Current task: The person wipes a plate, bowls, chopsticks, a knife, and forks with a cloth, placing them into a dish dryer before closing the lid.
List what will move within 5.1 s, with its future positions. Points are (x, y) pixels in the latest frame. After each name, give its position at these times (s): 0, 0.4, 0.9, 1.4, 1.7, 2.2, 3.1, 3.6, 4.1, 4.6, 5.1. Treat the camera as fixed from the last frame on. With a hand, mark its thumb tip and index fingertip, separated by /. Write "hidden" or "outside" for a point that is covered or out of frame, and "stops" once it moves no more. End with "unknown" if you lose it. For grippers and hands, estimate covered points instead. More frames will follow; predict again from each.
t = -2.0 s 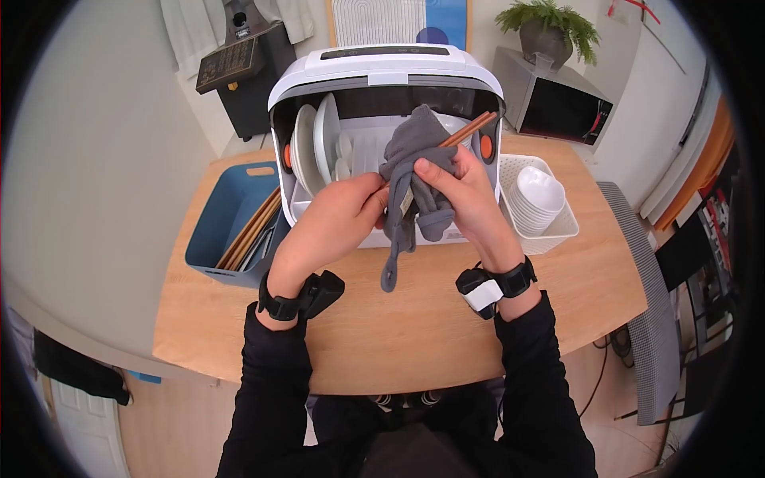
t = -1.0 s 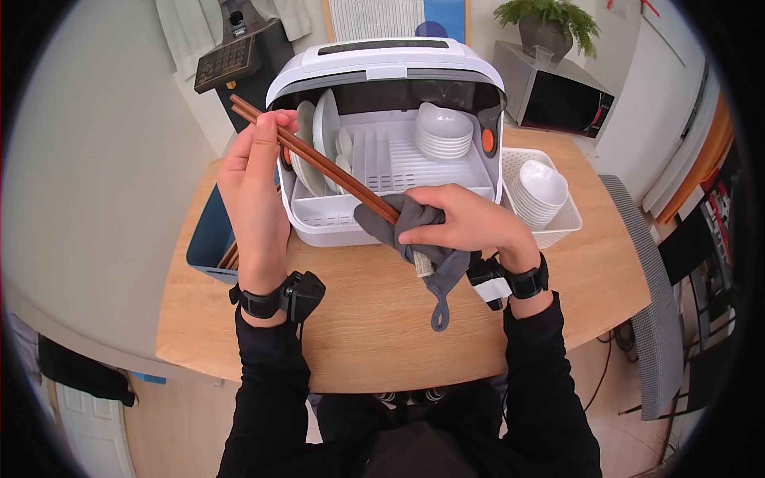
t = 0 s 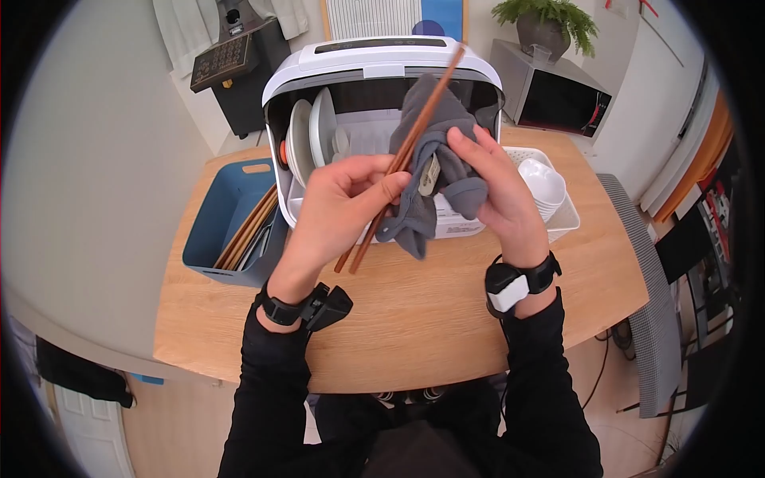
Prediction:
gray cloth: (435, 158) (432, 158) (534, 114) (513, 116) (502, 120) (487, 123) (479, 124) (454, 135) (432, 144) (426, 160) (426, 163)
pair of reddish-brown chopsticks: (400, 161) (433, 148) (399, 178) (408, 211) (410, 214) (405, 221) (420, 221) stops
mismatched light and dark chopstick pair: hidden hidden hidden hidden hidden hidden hidden (228, 204) (304, 144) (391, 167) (411, 179)
left hand: (404, 178)/(409, 166) (400, 181)/(405, 174) (365, 188)/(362, 182) (391, 214)/(387, 208) (386, 216)/(384, 209) (393, 211)/(390, 206) (247, 229)/(239, 221) (227, 212)/(223, 214) (274, 182)/(283, 159) (378, 191)/(382, 171) (398, 198)/(405, 180)
right hand: (452, 134)/(436, 123) (428, 159)/(427, 129) (539, 105)/(546, 94) (514, 109)/(516, 92) (502, 112)/(506, 96) (486, 119)/(492, 96) (482, 120)/(489, 98) (465, 129)/(466, 100) (439, 141)/(446, 109) (451, 170)/(434, 121) (424, 156)/(424, 124)

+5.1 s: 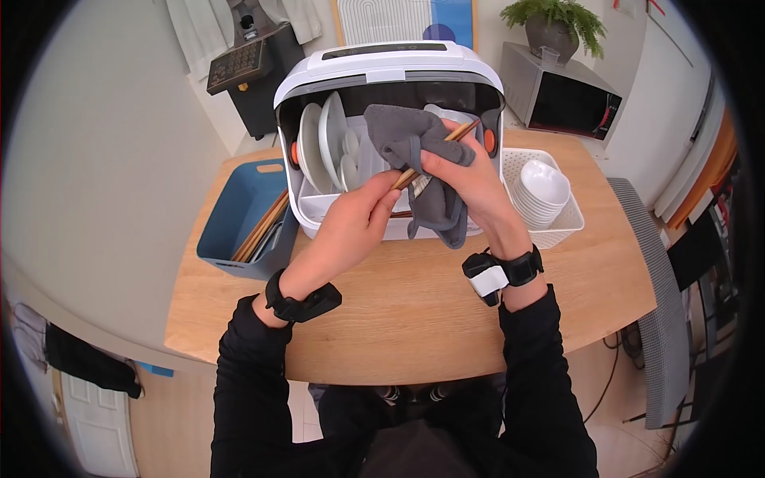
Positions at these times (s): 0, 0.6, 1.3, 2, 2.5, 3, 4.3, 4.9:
gray cloth: (423, 161) (498, 124) (422, 172) (459, 144) (484, 140) (457, 147) (401, 203) (411, 197)
mismatched light and dark chopstick pair: (409, 177) (397, 172) (398, 172) (402, 178) (425, 166) (422, 167) (371, 171) (314, 153)
left hand: (396, 194)/(403, 178) (383, 185)/(396, 184) (389, 172)/(404, 194) (399, 181)/(406, 203) (382, 171)/(401, 179) (393, 175)/(410, 200) (368, 164)/(378, 157) (271, 135)/(286, 126)
right hand: (419, 155)/(423, 125) (511, 105)/(496, 91) (416, 153)/(413, 130) (473, 120)/(461, 100) (495, 111)/(484, 99) (472, 118)/(457, 105) (380, 198)/(378, 173) (398, 206)/(392, 176)

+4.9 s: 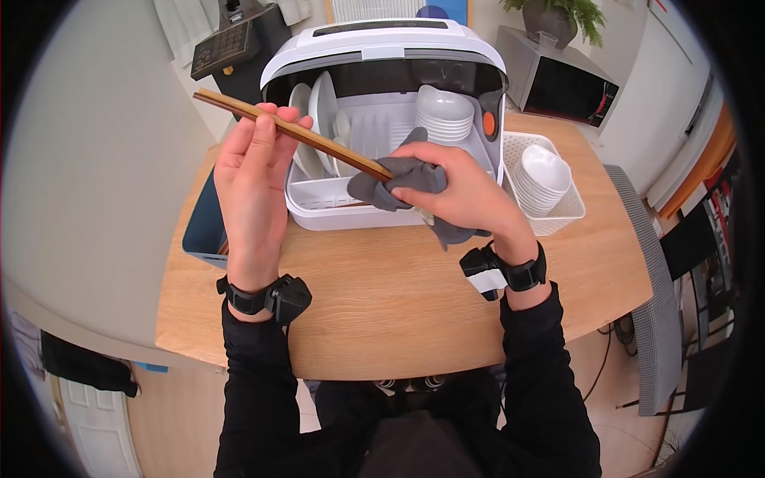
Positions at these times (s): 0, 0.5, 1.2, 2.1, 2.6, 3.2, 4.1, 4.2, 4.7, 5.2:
gray cloth: (412, 185) (546, 116) (563, 116) (480, 89) (441, 96) (414, 123) (418, 153) (419, 153) (414, 143) (420, 152)
mismatched light and dark chopstick pair: (305, 136) (414, 141) (410, 192) (388, 205) (388, 205) (388, 205) hidden hidden hidden hidden
pair of reddish-brown chopsticks: hidden hidden hidden hidden hidden (244, 192) (392, 133) (394, 136) (391, 155) (386, 153)
left hand: (254, 118)/(271, 107) (414, 138)/(418, 133) (428, 192)/(424, 189) (232, 189)/(226, 185) (251, 215)/(242, 206) (239, 204)/(232, 200) (381, 147)/(406, 124) (382, 151)/(407, 127) (383, 163)/(398, 149) (363, 168)/(361, 157)
right hand: (399, 195)/(391, 162) (552, 89)/(563, 79) (571, 92)/(580, 80) (478, 113)/(475, 93) (458, 140)/(442, 131) (440, 158)/(427, 156) (405, 172)/(406, 96) (405, 169)/(407, 97) (403, 159)/(408, 129) (413, 144)/(417, 115)

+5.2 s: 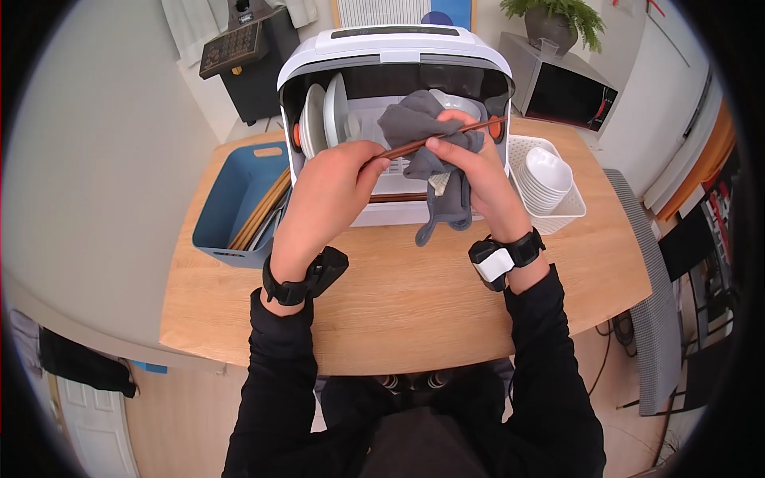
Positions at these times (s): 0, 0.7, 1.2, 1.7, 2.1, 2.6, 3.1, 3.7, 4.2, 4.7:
gray cloth: (435, 151) (458, 151) (413, 178) (441, 156) (428, 165) (407, 197) (422, 217) (420, 209) (429, 231) (449, 179)
pair of reddish-brown chopsticks: (404, 151) (367, 159) (390, 166) (385, 160) (421, 160) (400, 184) (359, 153) (368, 131) (354, 156) (404, 188)
left hand: (383, 164)/(380, 154) (352, 172)/(347, 174) (384, 174)/(378, 174) (377, 171)/(375, 181) (386, 154)/(382, 159) (376, 127)/(391, 137) (319, 105)/(339, 106) (378, 133)/(389, 130) (360, 156)/(372, 154) (408, 178)/(424, 184)
right hand: (430, 143)/(432, 117) (468, 121)/(452, 117) (424, 147)/(406, 141) (456, 124)/(436, 117) (425, 143)/(417, 129) (400, 192)/(390, 168) (415, 222)/(395, 187) (402, 205)/(391, 178) (416, 224)/(399, 201) (473, 133)/(437, 136)

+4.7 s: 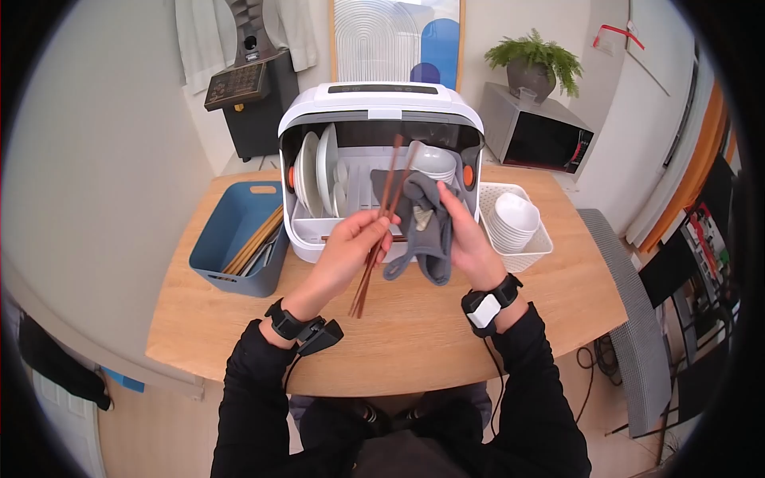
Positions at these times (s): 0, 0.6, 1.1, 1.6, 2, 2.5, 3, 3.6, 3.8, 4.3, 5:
gray cloth: (421, 220) (437, 209) (403, 230) (429, 210) (431, 209) (406, 225) (412, 230) (389, 273) (380, 287) (458, 233) (472, 223)
pair of reddish-brown chopsticks: (381, 227) (380, 246) (386, 224) (403, 222) (402, 221) (413, 219) (417, 218) (377, 260) (344, 213) (381, 194) (383, 232)
left hand: (385, 218)/(399, 224) (390, 230)/(399, 238) (385, 229)/(392, 228) (377, 236)/(382, 235) (385, 234)/(382, 226) (386, 233)/(392, 242) (383, 233)/(378, 232) (376, 220)/(387, 232) (343, 187)/(355, 202) (399, 197)/(392, 196) (404, 231)/(401, 230)
right hand: (442, 181)/(412, 184) (454, 182)/(437, 178) (417, 196)/(403, 193) (440, 188)/(430, 178) (442, 186)/(432, 178) (418, 202)/(406, 199) (421, 199)/(405, 196) (372, 248)/(363, 247) (363, 275)/(357, 266) (450, 222)/(446, 204) (461, 210)/(465, 189)

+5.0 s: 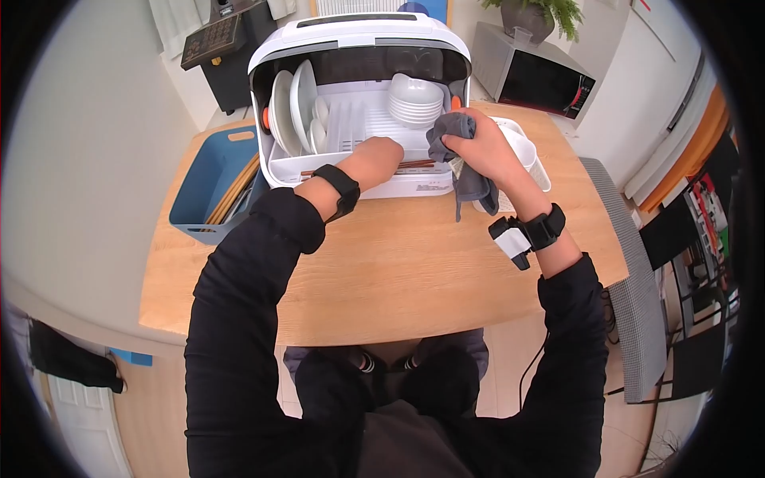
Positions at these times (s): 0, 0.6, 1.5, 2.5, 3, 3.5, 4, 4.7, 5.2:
gray cloth: (460, 153) (448, 150) (433, 160) (435, 159) (431, 155) (405, 147) (393, 136) (394, 138) (449, 117)
pair of light bamboo chopsticks: hidden hidden hidden (222, 172) (212, 165) (353, 146) (340, 149) (346, 151) (327, 151)
left hand: (388, 166)/(385, 165) (390, 168)/(381, 163) (219, 190)/(214, 189) (213, 183)/(213, 183) (191, 172)/(197, 169) (341, 155)/(359, 149) (329, 157)/(326, 143) (322, 154)/(326, 142) (291, 156)/(293, 151)
right hand: (446, 139)/(451, 118) (433, 135)/(441, 113) (412, 146)/(427, 127) (417, 146)/(434, 127) (413, 141)/(426, 125) (388, 161)/(375, 112) (389, 155)/(374, 134) (387, 161)/(373, 139) (434, 120)/(434, 80)

